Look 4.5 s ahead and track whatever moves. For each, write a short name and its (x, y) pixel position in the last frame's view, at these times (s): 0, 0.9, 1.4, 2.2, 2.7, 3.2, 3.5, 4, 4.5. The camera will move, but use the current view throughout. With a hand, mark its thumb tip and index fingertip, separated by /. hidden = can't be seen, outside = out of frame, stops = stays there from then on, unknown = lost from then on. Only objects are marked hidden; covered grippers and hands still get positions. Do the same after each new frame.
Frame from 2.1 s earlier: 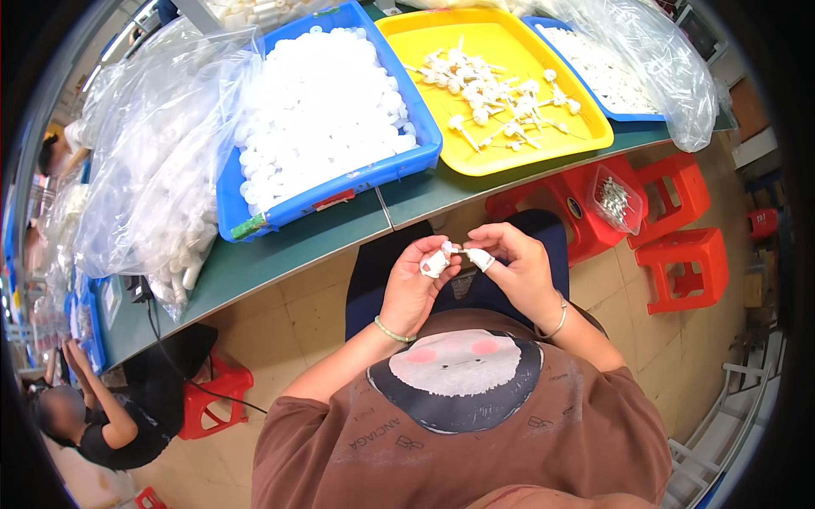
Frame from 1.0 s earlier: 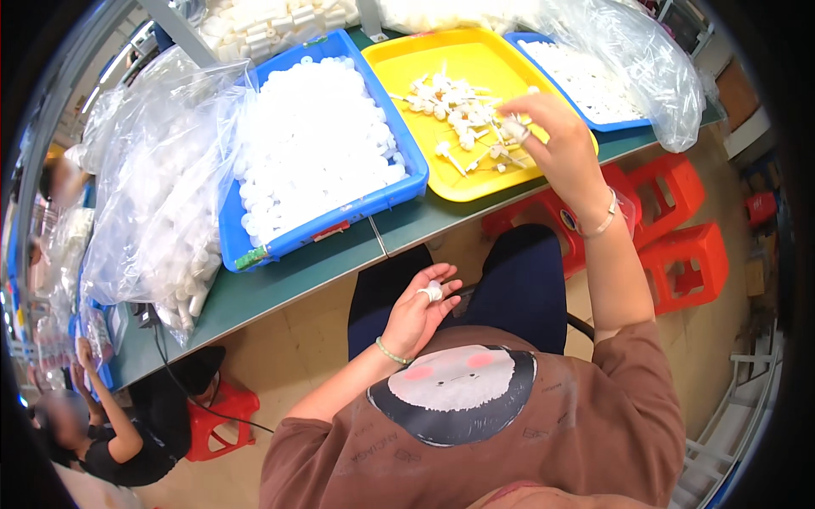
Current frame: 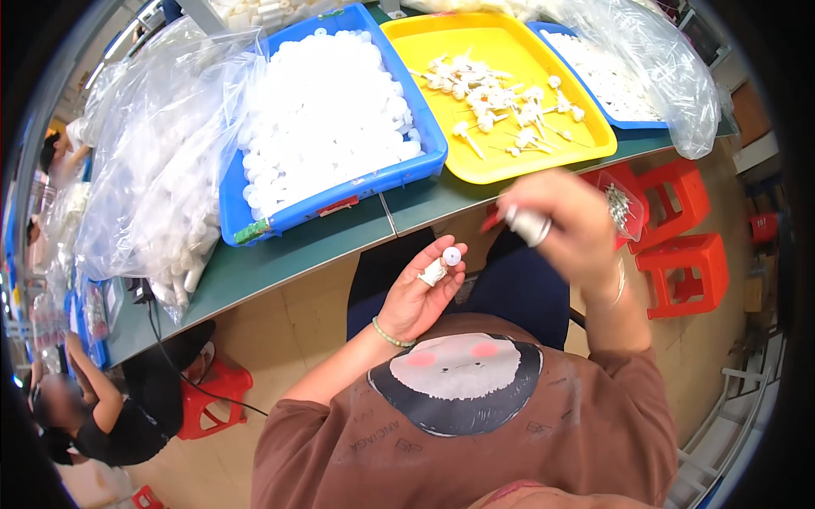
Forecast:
round translucent white cap: (452, 256) (441, 247) (451, 251) (441, 255) (445, 255) (435, 250) (434, 249) (435, 251) (442, 254)
small white plastic sleeve: hidden hidden hidden hidden hidden hidden hidden (477, 255) (456, 258)
left hand: (436, 262)/(447, 239) (429, 260)/(430, 249) (443, 263)/(448, 246) (434, 261)/(438, 249) (437, 259)/(442, 250) (426, 259)/(432, 244) (426, 257)/(430, 242) (430, 260)/(431, 245) (437, 262)/(441, 250)
right hand: (515, 221)/(510, 199) (481, 271)/(475, 254) (469, 267)/(470, 255) (608, 128)/(607, 107) (601, 104)/(598, 96) (595, 134)/(589, 119) (497, 257)/(488, 242) (492, 264)/(483, 249) (476, 270)/(467, 260)

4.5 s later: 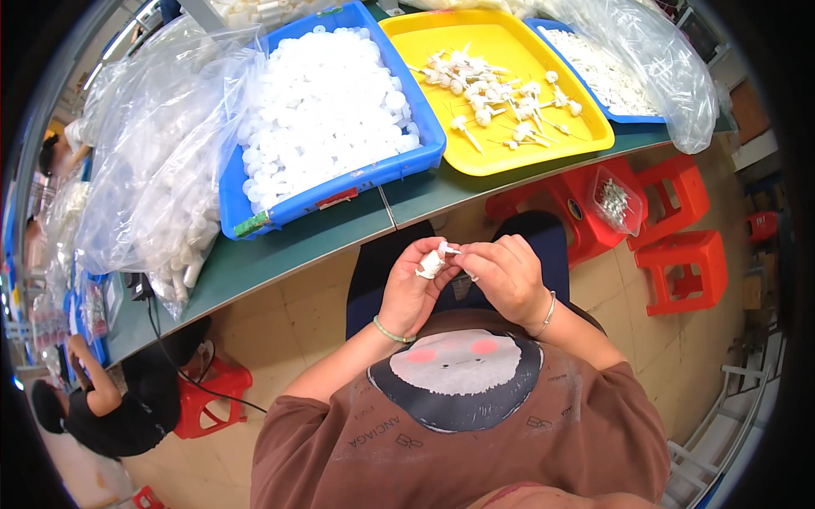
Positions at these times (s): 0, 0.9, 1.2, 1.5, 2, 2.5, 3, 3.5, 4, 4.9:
handful of round translucent caps: hidden hidden hidden hidden (324, 148) (271, 110) (414, 257) (437, 255) stops
thin metal pin with white head: hidden hidden hidden hidden (513, 66) (550, 69) (526, 124) (494, 187) (460, 250) (472, 251)
left hand: (438, 256)/(442, 245) (432, 256)/(445, 239) (356, 190)/(343, 135) (342, 164)/(338, 149) (335, 158)/(337, 144) (252, 93)/(283, 77) (401, 239)/(417, 218) (427, 244)/(437, 229) (430, 248)/(442, 234) (442, 253)/(446, 235)
right hand: (477, 265)/(468, 253) (523, 133)/(515, 126) (538, 147)/(525, 145) (526, 140)/(519, 135) (527, 80)/(523, 81) (559, 78)/(543, 58) (512, 217)/(500, 199) (469, 260)/(469, 248) stops

